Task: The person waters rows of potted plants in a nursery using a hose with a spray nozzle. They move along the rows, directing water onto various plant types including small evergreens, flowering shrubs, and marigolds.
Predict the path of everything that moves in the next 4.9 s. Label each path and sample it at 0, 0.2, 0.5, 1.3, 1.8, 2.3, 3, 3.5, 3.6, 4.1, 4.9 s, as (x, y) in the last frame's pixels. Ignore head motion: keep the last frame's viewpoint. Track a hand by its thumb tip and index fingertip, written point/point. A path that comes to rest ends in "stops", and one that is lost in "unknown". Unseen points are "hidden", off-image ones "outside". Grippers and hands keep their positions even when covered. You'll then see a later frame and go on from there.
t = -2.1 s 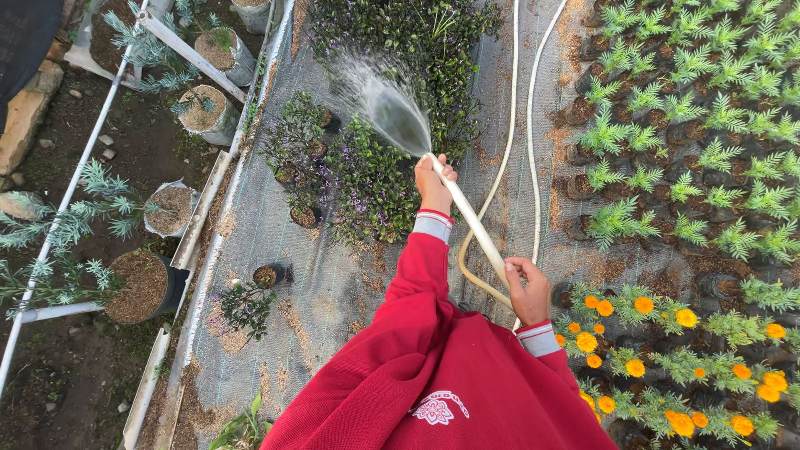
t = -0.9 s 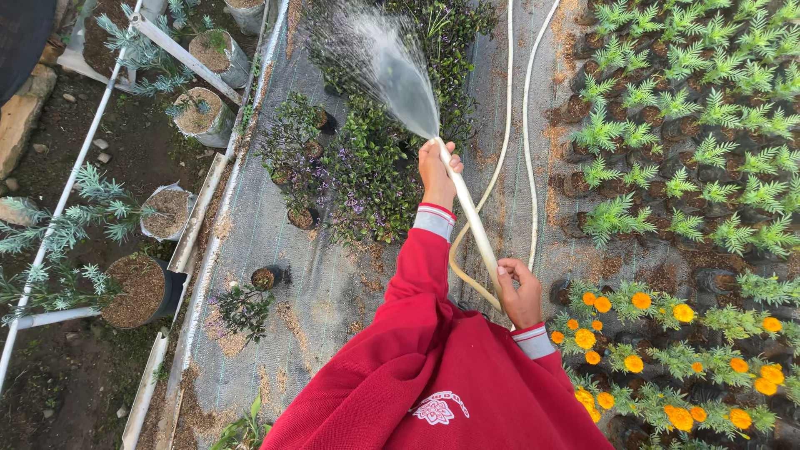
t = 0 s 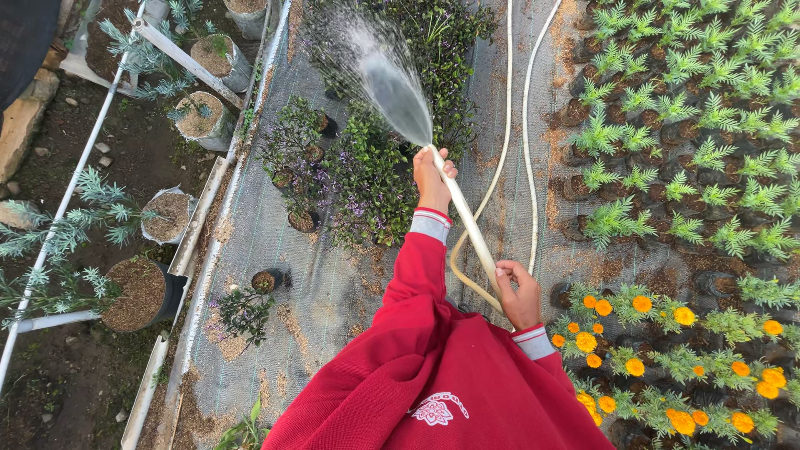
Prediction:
white garden hose: (471, 225) (472, 225) (473, 223) (476, 224) (477, 223) (477, 222) (478, 229) (488, 246) (490, 251) (519, 260) (554, 352)
left hand: (428, 150)/(427, 149) (428, 151)/(428, 150) (431, 147)/(432, 146) (440, 147)/(441, 147) (439, 148)/(441, 147) (441, 146)/(443, 146) (443, 154)/(444, 154) (457, 173)/(457, 171) (458, 180)/(458, 179) (499, 185)/(499, 182) (538, 270)/(537, 265)
right hand: (499, 270)/(498, 266) (500, 271)/(498, 266) (500, 270)/(497, 265) (517, 237)/(510, 229) (515, 239)/(508, 232) (514, 239)/(506, 232) (514, 242)/(506, 237) (520, 252)/(514, 247) (524, 258)/(518, 252) (530, 293)/(512, 294) (571, 416)/(547, 418)

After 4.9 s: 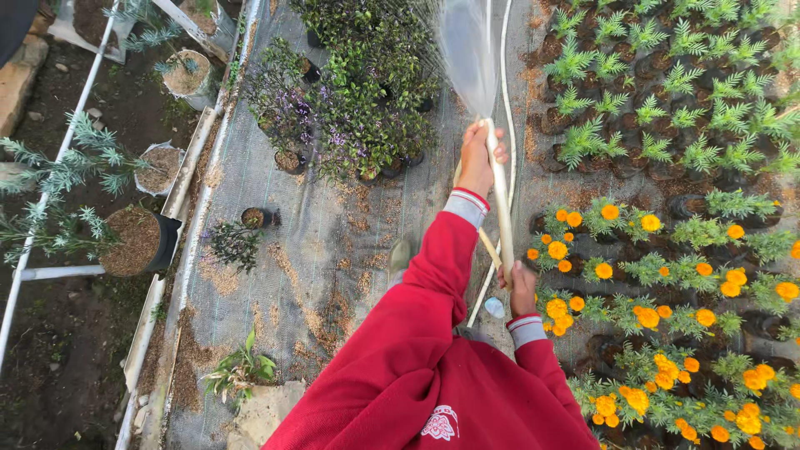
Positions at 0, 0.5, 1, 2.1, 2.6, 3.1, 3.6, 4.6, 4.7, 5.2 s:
white garden hose: (502, 204) (481, 268) (450, 386) outside outside outside outside (452, 374) (446, 388) (447, 420)
left hand: (484, 125)/(484, 123) (465, 185)/(465, 183) (431, 302)/(432, 297) outside/(457, 440) (397, 398)/(397, 389) (326, 389)/(347, 377) (432, 418)/(448, 406) (248, 352)/(268, 343) (251, 348)/(271, 339) (261, 344)/(278, 337)
right hand: (519, 261)/(501, 272) (498, 329)/(478, 337) outside outside outside unknown

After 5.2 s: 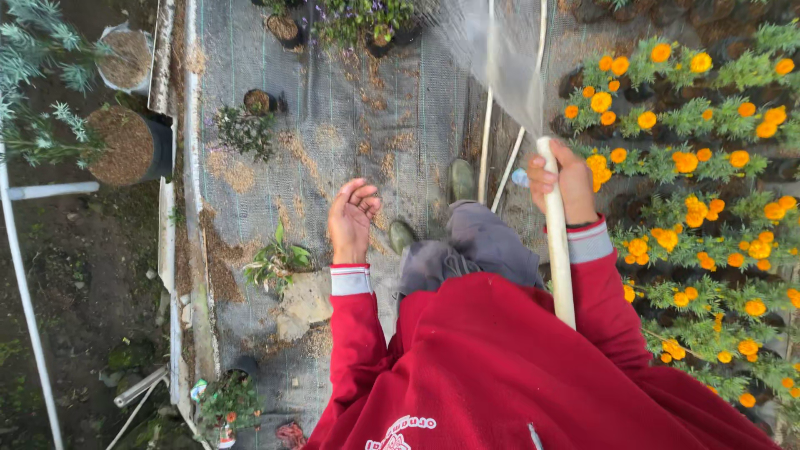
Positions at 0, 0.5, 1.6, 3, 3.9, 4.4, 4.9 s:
white garden hose: (558, 235) (592, 207) (618, 229) (601, 146) (614, 132) (653, 109) (638, 114)
left hand: (344, 192)/(360, 184) (381, 200)/(393, 190) (425, 246)/(436, 237) (464, 171)/(470, 158) (465, 179)/(472, 167) (477, 170)/(485, 158) (477, 169)/(486, 157)
right hand: (553, 144)/(546, 152) (570, 127)/(560, 137) (602, 148)/(592, 155) (584, 87)/(577, 95) (586, 72)/(576, 81) (638, 29)/(626, 42) (623, 36)/(611, 47)

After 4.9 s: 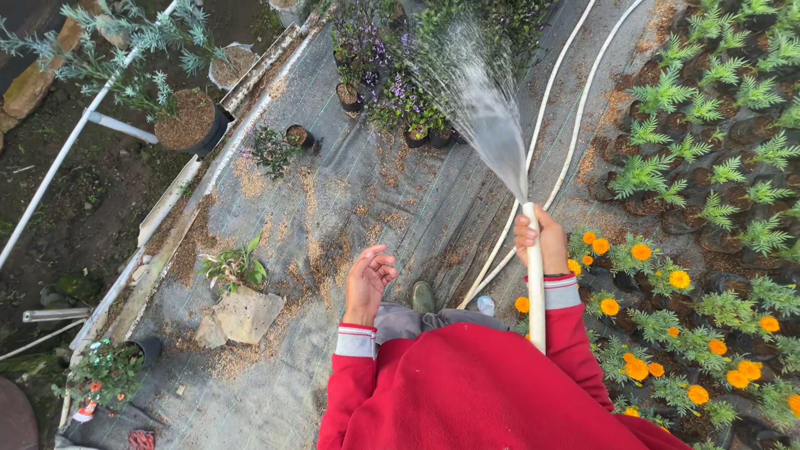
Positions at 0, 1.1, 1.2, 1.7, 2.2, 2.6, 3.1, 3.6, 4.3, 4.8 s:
white garden hose: (536, 278) (552, 280) (551, 282) (549, 286) (503, 279) (493, 280) (500, 275) (505, 271) (519, 269) (523, 268)
right hand: (541, 206)/(530, 211) (562, 207)/(551, 210) (563, 209)/(552, 214) (560, 220)/(552, 223) (491, 214)/(483, 219) (475, 220)/(467, 225) (485, 211)/(477, 217) (490, 206)/(483, 211) (512, 200)/(503, 205) (520, 199)/(511, 204)

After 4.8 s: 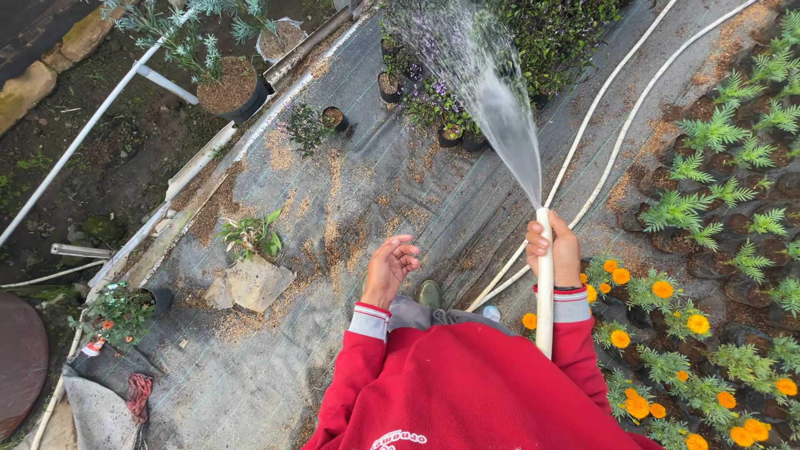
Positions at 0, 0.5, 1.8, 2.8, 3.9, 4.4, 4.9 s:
white garden hose: (545, 283) (547, 284) (517, 288) (491, 299) (491, 297) (510, 287) (527, 287)
right hand: (554, 213)/(544, 216) (555, 214)/(544, 217) (512, 222)/(503, 226) (469, 237)/(464, 241) (469, 236)/(464, 241) (497, 223)/(490, 228) (523, 221)/(515, 224)

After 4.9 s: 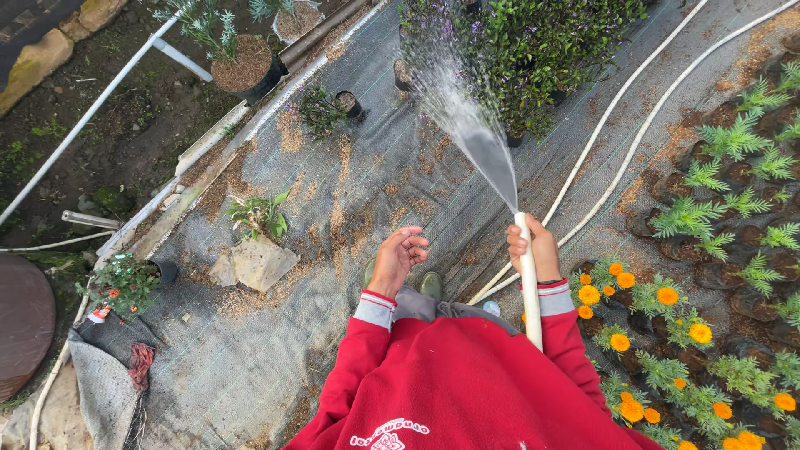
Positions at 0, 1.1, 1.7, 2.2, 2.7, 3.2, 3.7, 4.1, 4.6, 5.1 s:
white garden hose: (530, 281) (536, 278) (552, 283) (553, 286) (542, 296) (549, 295) (581, 306) (602, 299) (574, 245) (505, 161)
left hand: (404, 232)/(418, 229) (404, 233)/(418, 230) (406, 234)/(419, 232) (409, 234)/(422, 232) (415, 235)/(428, 234) (414, 234)/(427, 234) (401, 270)/(396, 269) (408, 265)/(401, 265) (399, 218)/(401, 214) (317, 147)/(323, 143)
right hand: (530, 215)/(522, 217) (538, 207)/(530, 210) (564, 211)/(554, 213) (569, 217)/(560, 217) (554, 236)/(544, 237) (567, 234)/(556, 235) (616, 241)/(605, 241) (659, 224)/(643, 224) (642, 164)/(627, 166) (567, 74)/(552, 80)

